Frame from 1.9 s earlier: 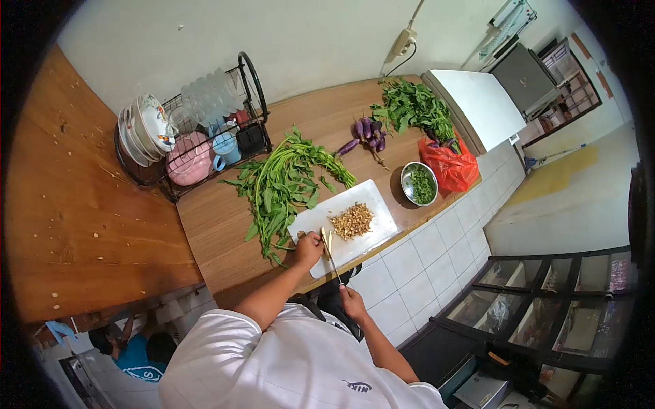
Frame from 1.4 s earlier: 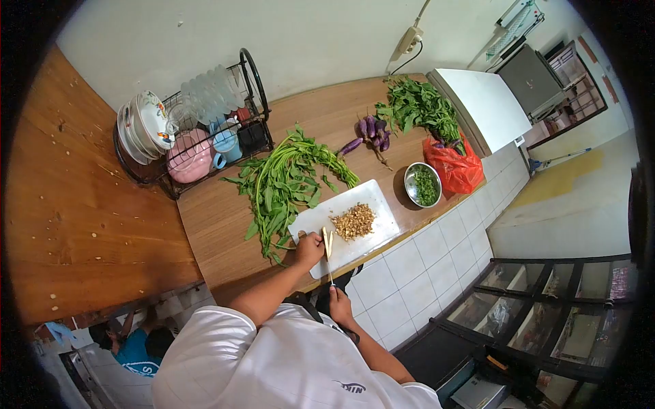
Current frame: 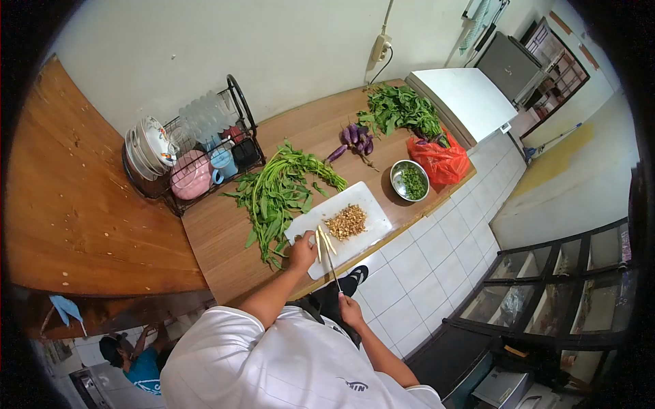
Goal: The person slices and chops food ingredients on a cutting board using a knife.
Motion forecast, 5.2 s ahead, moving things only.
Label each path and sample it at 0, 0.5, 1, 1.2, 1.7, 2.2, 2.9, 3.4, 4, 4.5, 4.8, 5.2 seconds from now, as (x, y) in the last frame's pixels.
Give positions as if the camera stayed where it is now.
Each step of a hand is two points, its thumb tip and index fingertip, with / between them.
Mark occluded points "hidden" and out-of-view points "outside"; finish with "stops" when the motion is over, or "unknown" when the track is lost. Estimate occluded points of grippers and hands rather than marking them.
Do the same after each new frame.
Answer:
right hand: (339, 293)/(339, 306) (336, 287)/(336, 302) (342, 292)/(343, 305) (352, 291)/(348, 306) (334, 283)/(334, 297) (333, 280)/(334, 290) (341, 291)/(343, 303) (332, 275)/(336, 282) (338, 286)/(339, 297) (335, 287)/(340, 296) (338, 293)/(343, 300) (338, 296)/(341, 303)

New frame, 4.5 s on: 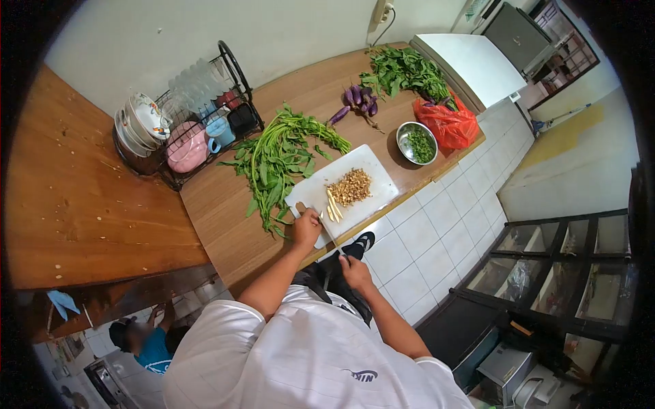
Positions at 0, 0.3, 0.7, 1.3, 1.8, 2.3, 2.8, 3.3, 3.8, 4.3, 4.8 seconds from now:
kitchen knife with black handle: (335, 243) (338, 245) (336, 249) (341, 254) (363, 244) (380, 240) (377, 228) (371, 228) (369, 229) (376, 228) (377, 224)
left hand: (319, 225)/(316, 217) (318, 222)/(313, 214) (319, 224)/(315, 216) (316, 217)/(310, 212) (328, 220)/(326, 210) (336, 217)/(332, 202) (316, 205)/(318, 194) (321, 200)/(321, 195) (325, 200)/(323, 197) (333, 205)/(334, 198) (334, 215)/(336, 211)
right hand: (341, 255)/(345, 264) (344, 261)/(349, 269) (343, 264)/(347, 272) (349, 272)/(351, 280) (370, 267)/(369, 279) (388, 260)/(383, 266) (383, 244)/(380, 254) (377, 243)/(375, 253) (375, 244)/(374, 252) (382, 240)/(379, 249) (382, 240)/(380, 248)

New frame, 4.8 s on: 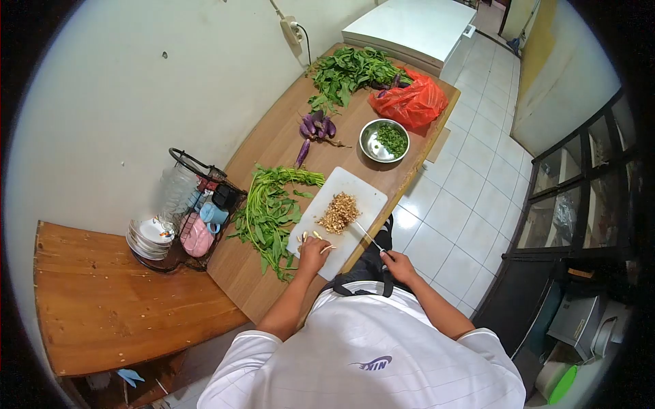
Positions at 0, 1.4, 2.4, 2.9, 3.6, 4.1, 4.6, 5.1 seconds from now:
kitchen knife with black handle: (372, 240) (351, 252) (351, 246) stops
right hand: (382, 254)/(386, 261) (366, 265)/(375, 272) (364, 257)/(372, 260) (367, 260)/(375, 264) (366, 261)/(376, 265) (365, 260)/(374, 265) stops

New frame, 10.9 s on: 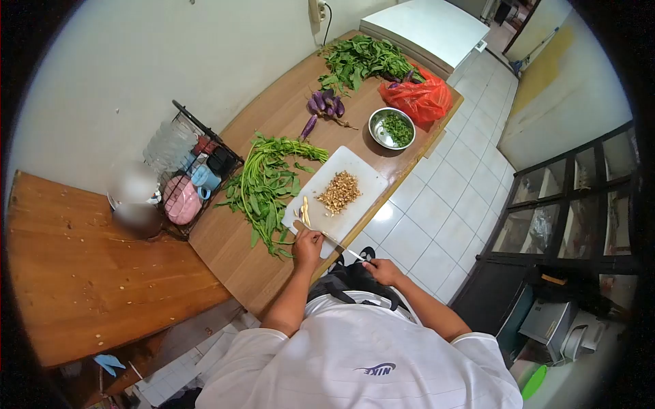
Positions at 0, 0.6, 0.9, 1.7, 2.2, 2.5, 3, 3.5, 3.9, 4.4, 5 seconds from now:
kitchen knife with black handle: (346, 249) (345, 254) (346, 241) (346, 244) (345, 245) (348, 250) (348, 261) (347, 229) (355, 223) (376, 217) (362, 233)
left hand: (322, 236)/(319, 235) (320, 239)/(318, 237) (321, 237)/(319, 237) (321, 236)/(311, 233) (324, 227)/(313, 228) (325, 227)/(313, 229) (316, 229)/(311, 230) (314, 230)/(309, 233) (345, 218)/(322, 208) (344, 200)/(321, 188) (305, 209)/(301, 206)
right hand: (363, 264)/(369, 270) (357, 269)/(363, 273) (355, 257)/(362, 263) (357, 262)/(364, 268) (355, 260)/(360, 270) (358, 263)/(363, 276) (361, 272)/(368, 278) (361, 244)/(369, 248) (367, 240)/(375, 236) (388, 234)/(397, 232) (377, 248)/(386, 248)

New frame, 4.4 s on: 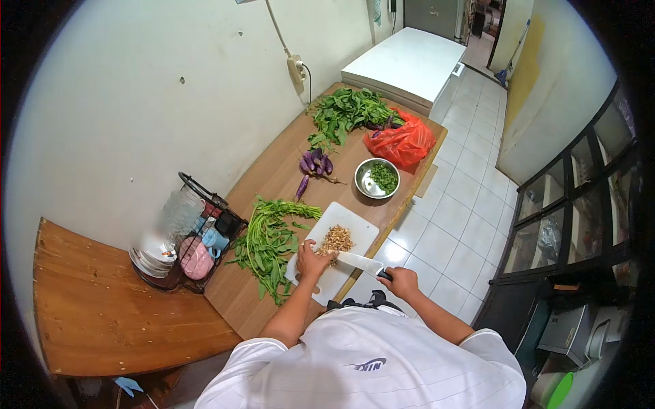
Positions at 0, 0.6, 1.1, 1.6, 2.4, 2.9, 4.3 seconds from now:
kitchen knife with black handle: (365, 265) (354, 281) (345, 290) (343, 295) (338, 293) stops
left hand: (334, 253)/(314, 244) (303, 263)/(300, 261) (309, 267)/(301, 262) (300, 262)/(297, 260) (320, 275)/(317, 273) stops
right hand: (378, 280)/(388, 276) (369, 293)/(380, 292) (358, 303)/(368, 302) (352, 314)/(362, 313) (348, 307)/(355, 312) stops

